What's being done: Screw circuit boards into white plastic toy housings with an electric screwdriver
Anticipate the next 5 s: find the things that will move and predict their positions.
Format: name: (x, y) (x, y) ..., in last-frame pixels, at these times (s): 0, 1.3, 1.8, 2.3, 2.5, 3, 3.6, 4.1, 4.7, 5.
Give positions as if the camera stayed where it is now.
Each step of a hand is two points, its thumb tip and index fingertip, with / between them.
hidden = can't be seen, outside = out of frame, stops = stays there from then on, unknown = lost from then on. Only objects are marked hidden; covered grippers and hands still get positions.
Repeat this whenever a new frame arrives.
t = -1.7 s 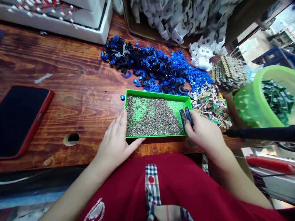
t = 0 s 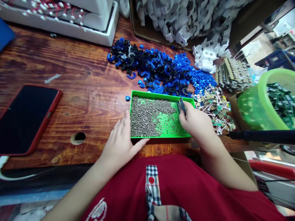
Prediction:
small dark blue printed card: (182, 107) (149, 105) (156, 105) (191, 115) (192, 114) (174, 121) (178, 121) (153, 115) (154, 105) (167, 119)
pile of small silver screws: (147, 115) (141, 117) (144, 117) (143, 117) (143, 117) (143, 117) (143, 117) (140, 117) (139, 120) (139, 120)
right hand: (182, 112)/(183, 103) (154, 112)/(150, 101) (158, 108)/(157, 106) (194, 120)/(193, 113) (192, 118)/(193, 111) (178, 127)/(177, 114) (179, 125)/(181, 106) (153, 124)/(156, 102) (155, 109)/(158, 85) (169, 124)/(171, 102)

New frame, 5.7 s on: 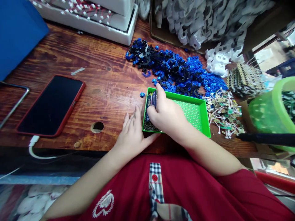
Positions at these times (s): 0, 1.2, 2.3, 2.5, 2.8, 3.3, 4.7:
small dark blue printed card: (152, 104) (146, 108) stops
left hand: (159, 136)/(139, 106) (160, 134)/(142, 105) (161, 134)/(145, 105) (161, 134)/(146, 107) (161, 134)/(146, 107) (160, 133)/(149, 112) (160, 133)/(148, 107)
right hand: (152, 106)/(159, 84) (172, 126)/(172, 127) (175, 129)/(171, 129) (172, 129)/(169, 129) (172, 130)/(168, 126) (171, 127)/(169, 128) (182, 118)/(177, 117)

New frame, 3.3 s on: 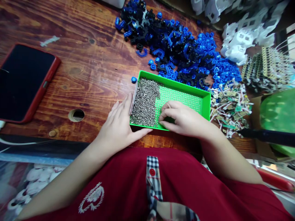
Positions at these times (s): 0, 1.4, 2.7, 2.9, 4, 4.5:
left hand: (150, 128)/(140, 103) (150, 128)/(139, 96) (148, 127)/(138, 102) (148, 127)/(138, 102) unknown
right hand: (163, 123)/(161, 123) (177, 113)/(172, 112) (160, 125)/(158, 124) (161, 124)/(161, 125) (193, 122)/(192, 121) (196, 126)/(192, 125)

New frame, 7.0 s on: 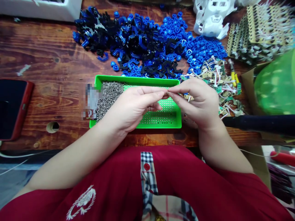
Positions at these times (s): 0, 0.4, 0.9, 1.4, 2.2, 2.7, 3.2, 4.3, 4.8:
left hand: (168, 93)/(173, 95) (121, 107)/(120, 104) (109, 111)/(107, 112) (107, 111)/(109, 111) (157, 107)/(151, 104) (160, 109)/(155, 105) (154, 110)/(155, 110) (155, 107)/(154, 104) (154, 108)/(157, 105)
right hand: (173, 96)/(169, 94) (176, 109)/(173, 106) (172, 114)/(173, 114) (175, 121)/(173, 117) (158, 113)/(155, 107) (165, 114)/(162, 111) (163, 123)/(159, 125) (157, 113)/(154, 110) (165, 104)/(164, 101)

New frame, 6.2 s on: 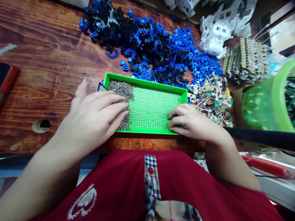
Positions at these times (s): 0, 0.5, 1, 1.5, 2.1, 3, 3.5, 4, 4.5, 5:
left hand: (123, 117)/(130, 111) (122, 116)/(127, 109) (127, 119)/(129, 106) (117, 113)/(118, 111) (153, 129)/(152, 127) (126, 109)/(123, 105) unknown
right hand: (172, 129)/(171, 130) (179, 117)/(177, 114) (181, 107)/(179, 103) (188, 107)/(187, 100) (166, 134)/(162, 124) (186, 101)/(181, 98) (183, 96)/(181, 99) (182, 99)/(179, 100) (166, 141)/(169, 136) (171, 138)/(172, 132)

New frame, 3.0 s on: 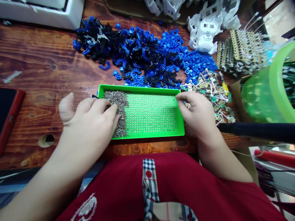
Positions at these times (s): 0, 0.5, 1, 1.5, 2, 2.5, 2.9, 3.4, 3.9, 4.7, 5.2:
right hand: (179, 102)/(174, 99) (177, 97)/(175, 100) (177, 100)/(174, 101) (160, 145)/(160, 141) (166, 141)/(164, 136) (173, 130)/(173, 129) (171, 130)/(170, 130) (173, 114)/(175, 104) (174, 112)/(175, 102) (170, 127)/(168, 124) (173, 130)/(173, 131)

